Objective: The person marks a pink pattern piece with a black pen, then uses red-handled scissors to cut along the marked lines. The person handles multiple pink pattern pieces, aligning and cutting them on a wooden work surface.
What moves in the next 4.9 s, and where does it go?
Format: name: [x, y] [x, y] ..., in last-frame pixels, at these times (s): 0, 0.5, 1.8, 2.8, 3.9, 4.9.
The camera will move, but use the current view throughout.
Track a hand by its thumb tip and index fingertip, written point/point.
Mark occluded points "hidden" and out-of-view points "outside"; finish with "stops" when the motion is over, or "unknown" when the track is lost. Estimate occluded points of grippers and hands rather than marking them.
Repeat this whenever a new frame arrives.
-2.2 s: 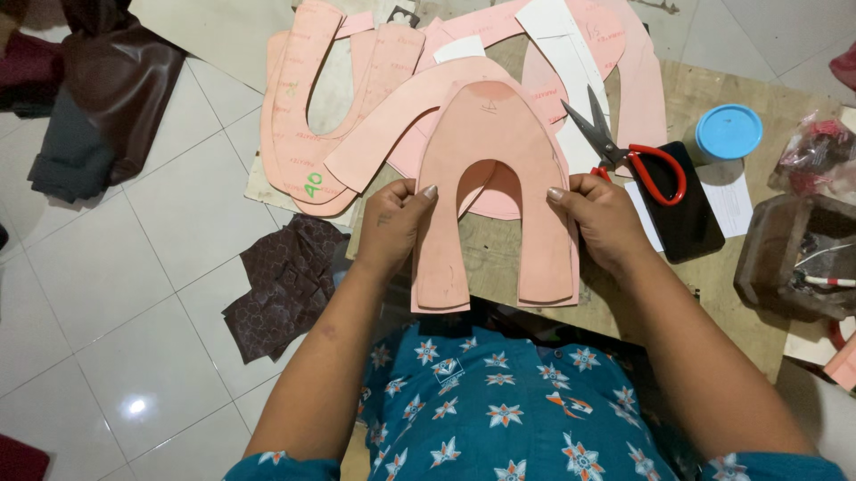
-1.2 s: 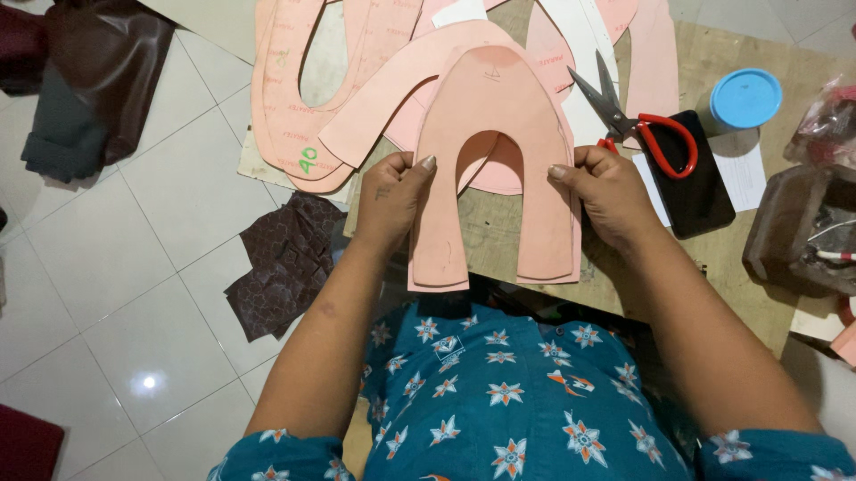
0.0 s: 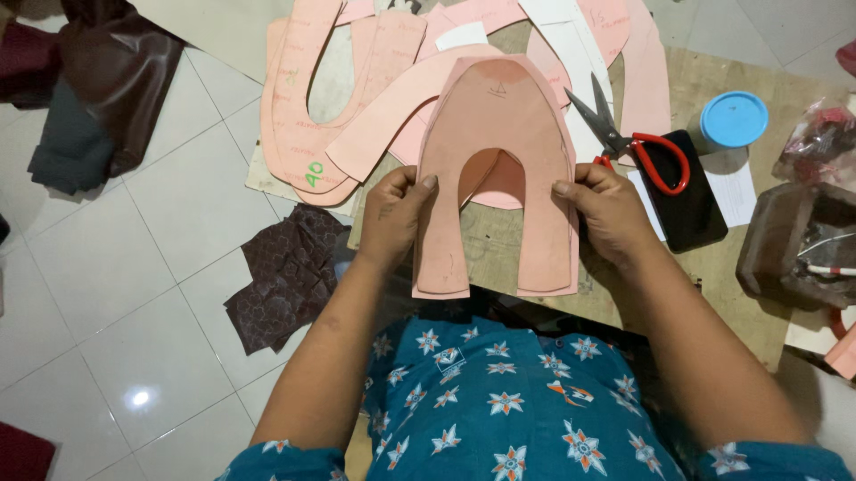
pink U-shaped pattern piece (larger): [496, 107] [499, 109] [497, 122] [515, 106] [511, 102] [496, 95]
peach U-shaped pattern piece (smaller): [495, 115] [498, 116] [496, 128] [513, 110] [510, 107] [496, 102]
left hand: [431, 181]/[436, 182] [433, 185]/[440, 181] [438, 187]/[441, 190] [452, 214]/[457, 213] [450, 222]/[457, 212] [440, 196]/[445, 183]
right hand: [561, 187]/[557, 183] [565, 186]/[559, 181] [558, 189]/[558, 188] [578, 170]/[571, 165] [568, 185]/[569, 166] [563, 211]/[561, 188]

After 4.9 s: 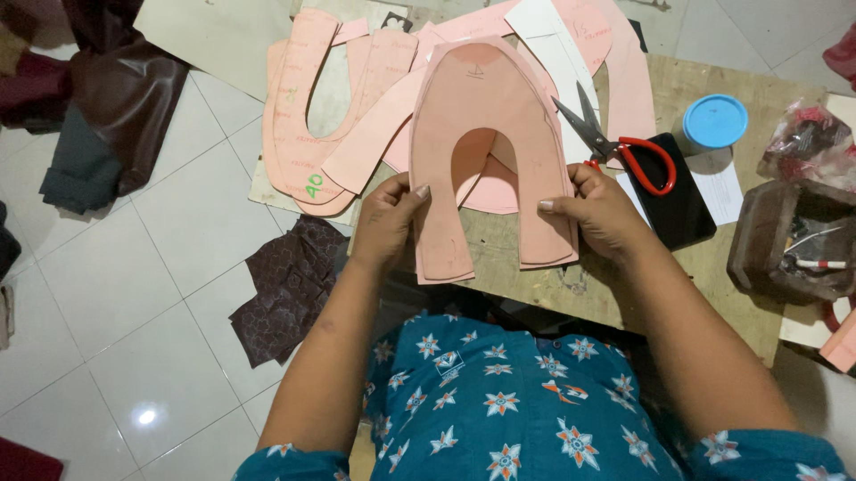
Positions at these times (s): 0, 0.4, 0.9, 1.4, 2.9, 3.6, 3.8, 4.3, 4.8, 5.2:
pink U-shaped pattern piece (larger): [479, 91] [485, 87] [516, 68] [520, 59] [446, 70] [593, 208] [552, 235] [505, 224] [502, 231] [495, 223]
peach U-shaped pattern piece (smaller): [479, 98] [484, 94] [515, 79] [518, 72] [445, 78] hidden hidden hidden hidden hidden
left hand: [425, 190]/[430, 178] [427, 187]/[433, 181] [432, 189]/[440, 176] [434, 171]/[440, 153] [388, 168]/[396, 163] [441, 199]/[457, 190] [453, 215]/[470, 213] [416, 212]/[366, 144] [455, 212]/[460, 205] [443, 204]/[449, 194]
right hand: [546, 204]/[544, 184] [554, 186]/[552, 178] [577, 179]/[567, 158] [586, 186]/[577, 166] [614, 168]/[576, 179] [729, 119]/[610, 170] [620, 181]/[598, 174] [589, 190]/[578, 180] [574, 198]/[567, 192] [594, 180]/[618, 160]

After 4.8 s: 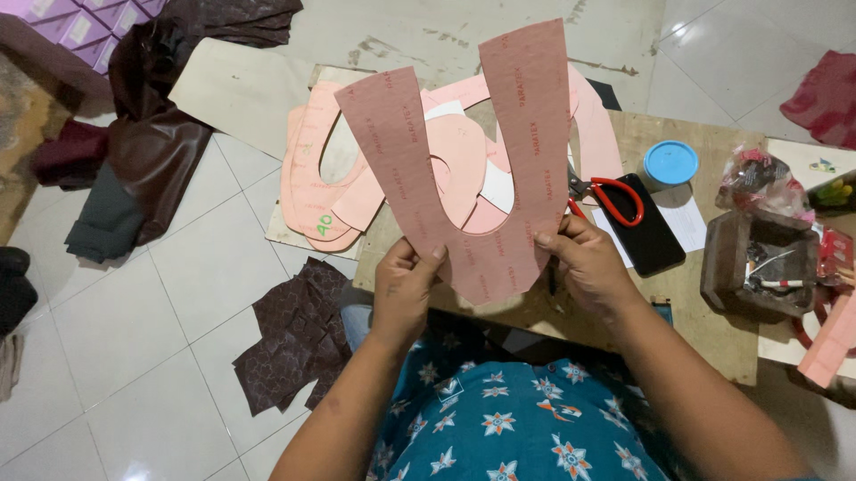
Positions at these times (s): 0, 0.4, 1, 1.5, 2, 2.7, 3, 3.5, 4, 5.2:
pink U-shaped pattern piece (larger): [484, 265] [478, 258] [457, 249] [444, 244] [433, 241] [490, 259] [490, 256] [489, 253] [486, 252] [481, 251]
black pen: [552, 274] [552, 274] [552, 274] [552, 274] [540, 246] [559, 204] [547, 202] [519, 199] [509, 180] [498, 179]
left hand: [441, 248]/[447, 243] [432, 242]/[437, 234] [417, 238]/[419, 232] [404, 233]/[409, 223] [400, 231]/[385, 218] [461, 256]/[456, 263] [455, 257]/[432, 263] [466, 257]/[453, 205] [461, 251]/[449, 203] [459, 249]/[446, 203]
right hand: [545, 235]/[539, 230] [557, 218]/[575, 201] outside [530, 271]/[550, 244] [532, 283]/[556, 256] [539, 216]/[537, 214] [533, 216]/[531, 212] [515, 231]/[518, 220] [508, 224]/[512, 216] [507, 217]/[510, 209]

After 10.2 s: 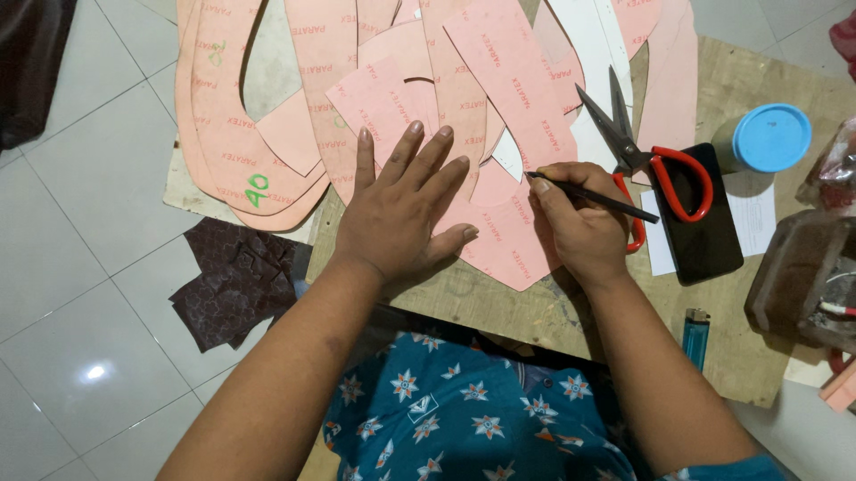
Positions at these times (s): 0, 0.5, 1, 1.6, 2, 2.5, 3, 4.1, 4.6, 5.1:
black pen: [593, 196] [595, 195] [593, 195] [593, 195] [607, 206] [595, 203] [593, 200] [596, 205] stops

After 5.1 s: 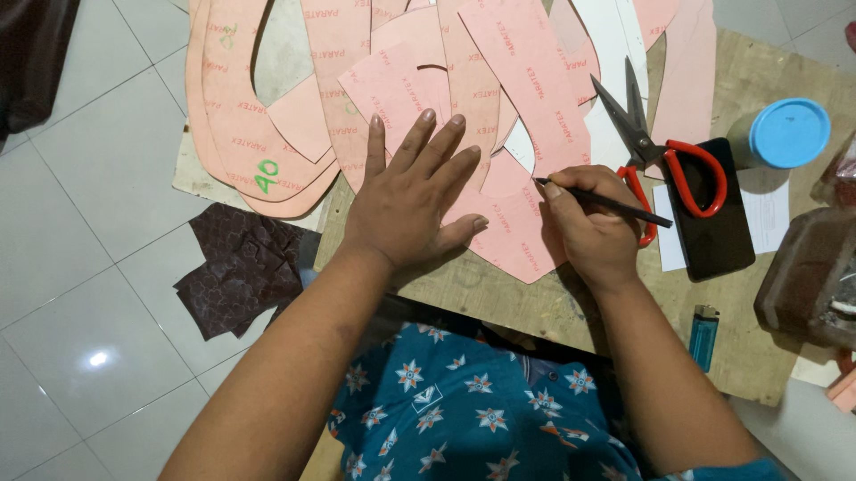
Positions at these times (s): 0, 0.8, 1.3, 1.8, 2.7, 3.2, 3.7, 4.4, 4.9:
pink U-shaped pattern piece (larger): [515, 234] [515, 234] [515, 234] [516, 236] [571, 199] outside [394, 118] [424, 131] [425, 127]
black pen: [603, 202] [600, 205] [596, 208] [615, 195] [688, 166] outside [511, 231] [547, 151] [538, 161]
left hand: [485, 223]/[474, 150] [486, 225]/[473, 150] [487, 225]/[474, 150] [471, 232]/[459, 177] [528, 188]/[572, 109] [390, 37]/[377, 21] [407, 161]/[379, 127] [417, 160]/[410, 90] [416, 159]/[408, 91]
right hand: [552, 191]/[555, 185] [548, 195]/[551, 189] [544, 199]/[547, 193] [564, 184]/[565, 175] [614, 185]/[657, 107] [742, 153]/outside [487, 247]/[483, 208] [522, 137]/[503, 111] [513, 147]/[510, 126]

